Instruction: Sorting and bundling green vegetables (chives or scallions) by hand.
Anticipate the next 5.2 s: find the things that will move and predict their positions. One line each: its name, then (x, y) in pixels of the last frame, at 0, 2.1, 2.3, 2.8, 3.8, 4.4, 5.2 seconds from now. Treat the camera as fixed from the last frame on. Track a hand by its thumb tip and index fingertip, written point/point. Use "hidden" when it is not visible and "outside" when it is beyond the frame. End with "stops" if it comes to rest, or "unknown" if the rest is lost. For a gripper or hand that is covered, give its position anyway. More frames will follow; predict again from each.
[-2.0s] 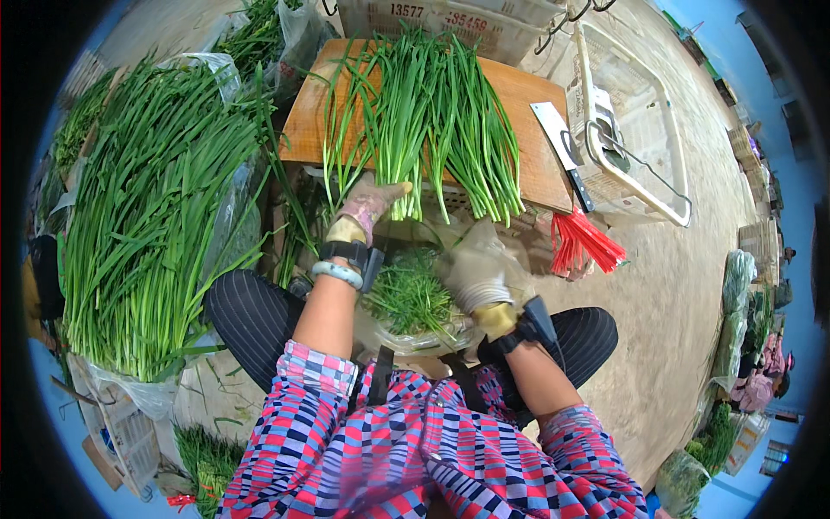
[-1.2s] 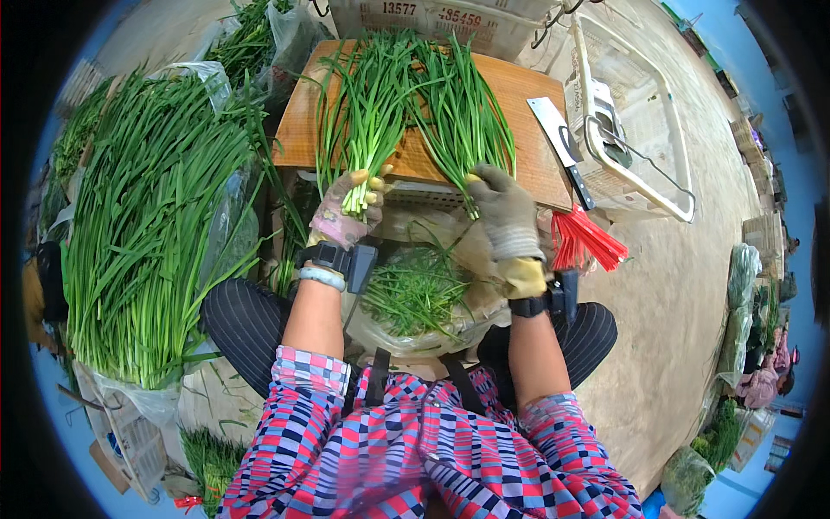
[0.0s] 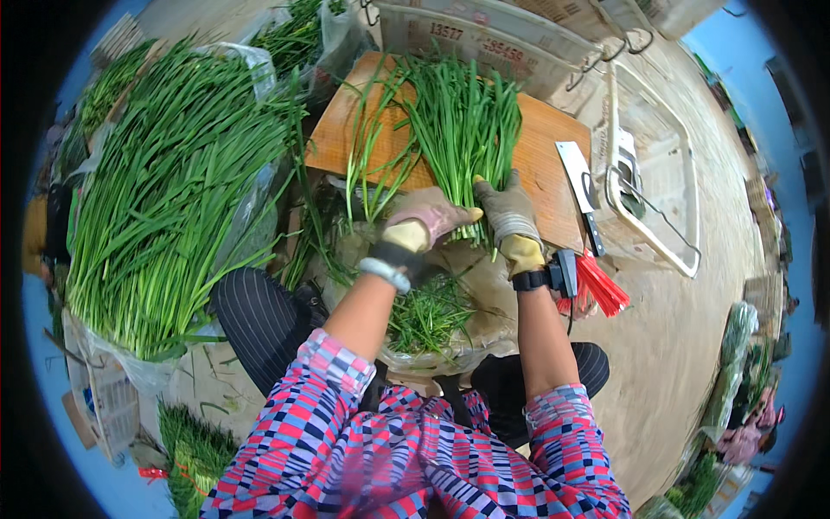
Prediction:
pile of sorted chives: (489, 143) (505, 136) (516, 148) (505, 157) stops
few loose chive stalks: (372, 145) (311, 214) (321, 202) (326, 200) (368, 228) (378, 244) (392, 223)
left hand: (469, 215)/(445, 196) (363, 194)/(346, 181) (316, 259)/(300, 258) (307, 258)/(302, 259) (345, 209)/(353, 193) (346, 199)/(369, 181) (392, 208)/(401, 193)
right hand: (483, 180)/(514, 172) (508, 146)/(528, 139) (542, 152)/(555, 157) (325, 251)/(339, 252) (421, 303)/(428, 305) (437, 294)/(425, 298) (467, 292)/(466, 281)

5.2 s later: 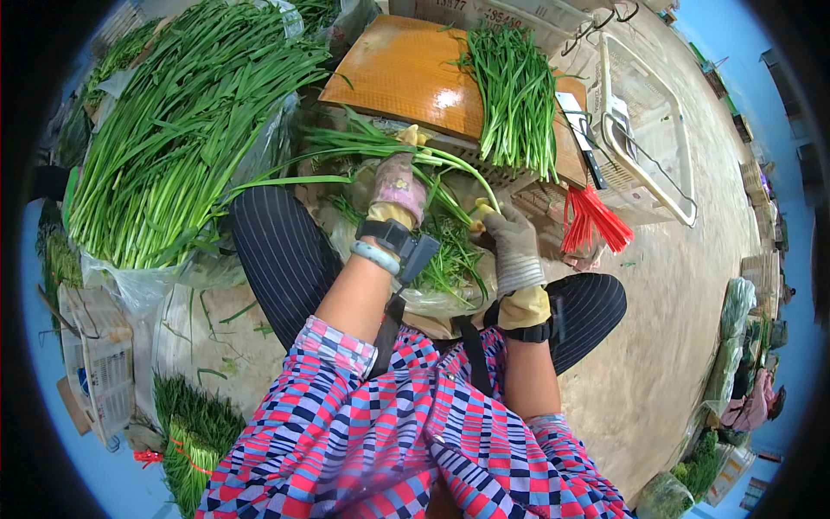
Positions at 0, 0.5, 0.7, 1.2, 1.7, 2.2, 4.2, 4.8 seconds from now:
few loose chive stalks: (412, 153) (400, 146) (389, 145) (409, 157) (422, 149) (433, 162) (445, 126) (503, 103)
left hand: (415, 134)/(422, 124) (417, 153)/(407, 141) (396, 157)/(389, 142) (439, 170)/(443, 169) (441, 178)/(448, 175) (436, 182)/(442, 188) (459, 102)/(474, 97) (515, 89)/(508, 91)
right hand: (486, 211)/(484, 205) (474, 206)/(475, 205) (493, 221)/(512, 200) (461, 208)/(455, 212) (477, 192)/(469, 196) (472, 198)/(465, 202) (494, 206)/(493, 199) (511, 138)/(521, 149)

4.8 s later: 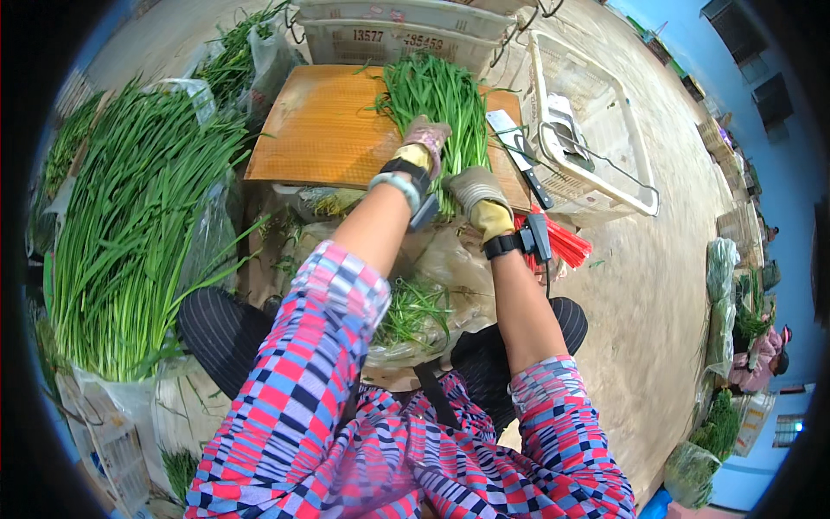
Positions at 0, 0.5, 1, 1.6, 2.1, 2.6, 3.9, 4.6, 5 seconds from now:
large bunch of long chives: hidden hidden (99, 239) (78, 245) (108, 227) (110, 215) (160, 147) (353, 139) (357, 148)
left hand: (437, 121)/(431, 124) (262, 179)/(232, 125) (88, 333)/(62, 297) (121, 319)/(104, 293) (91, 314)/(95, 346) (104, 303)/(113, 314) (244, 153)/(237, 138) (325, 169)/(303, 183) (328, 107)/(317, 125)
right hand: (440, 176)/(454, 183) (413, 161)/(419, 138) (98, 290)/(111, 292) (109, 245)/(113, 275) (141, 282)/(135, 255) (147, 240)/(148, 227) (228, 127)/(228, 128) (369, 173)/(394, 159) (355, 107)/(380, 122)

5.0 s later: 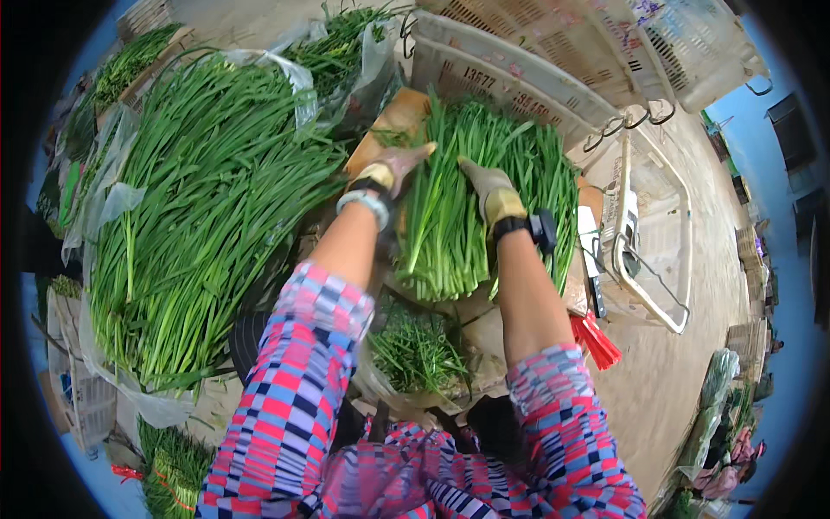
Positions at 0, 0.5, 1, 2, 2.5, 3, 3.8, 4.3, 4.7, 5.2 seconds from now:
large bunch of long chives: (447, 201) (468, 142) (485, 92) (279, 183) (292, 212) (301, 217) (314, 211) (309, 198) (315, 170) (321, 178)
left hand: (432, 149)/(410, 158) (508, 66)/(516, 78) (503, 94)/(509, 50) (107, 131)/(134, 62) (135, 133)/(173, 65) (143, 137)/(161, 73) (139, 140)/(158, 76) (170, 93)/(193, 56) (176, 80)/(199, 56) (177, 87)/(203, 64)
right hand: (460, 160)/(476, 180) (502, 89)/(493, 80) (449, 131)/(457, 111) (473, 299)/(476, 288) (431, 294)/(438, 272) (465, 319)/(461, 303) (485, 345)/(470, 331) (425, 301)/(433, 272) (486, 348)/(501, 318) (485, 307)/(486, 288)

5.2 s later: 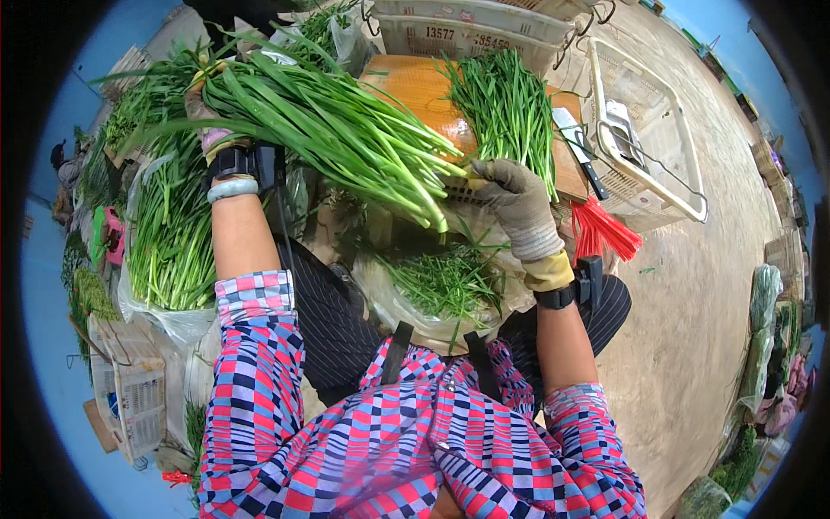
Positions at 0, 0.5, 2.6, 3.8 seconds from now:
large bunch of long chives: (318, 123) (331, 124) (351, 85) (379, 77)
left hand: (196, 81)/(213, 63) (207, 70)/(216, 51) (249, 74)/(232, 80) (255, 45)/(239, 43)
right hand: (466, 178)/(464, 164) (452, 147)/(448, 141) (421, 171)/(414, 159) (427, 217)/(443, 186)

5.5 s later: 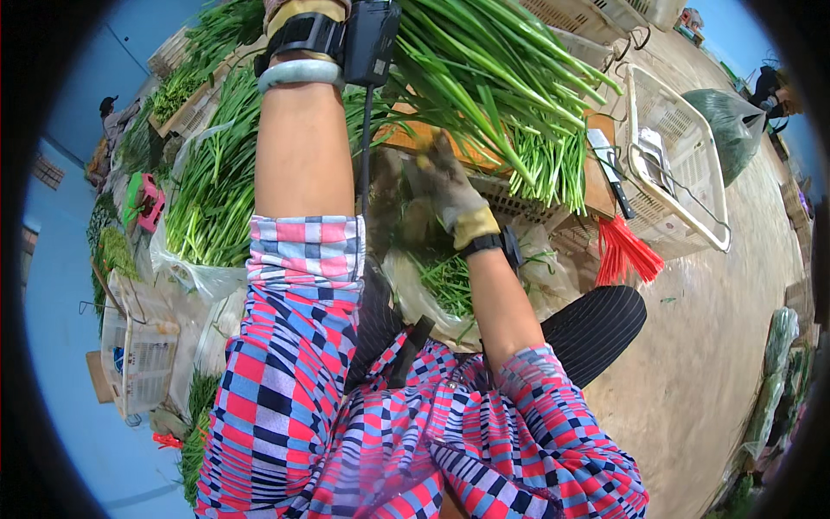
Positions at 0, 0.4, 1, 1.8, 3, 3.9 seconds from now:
large bunch of long chives: (473, 65) (484, 66) (384, 115) (358, 151) (343, 155) (344, 163)
left hand: (321, 9)/(310, 15) outside/(304, 2) (264, 17)/outside (229, 104)/(238, 89) (202, 117)/(204, 80) (200, 121)/(205, 85)
right hand: (426, 167)/(424, 153) (485, 182)/(476, 182) (521, 214)/(522, 199) (460, 190)/(464, 195) (467, 167)/(459, 169) (513, 167)/(505, 162)

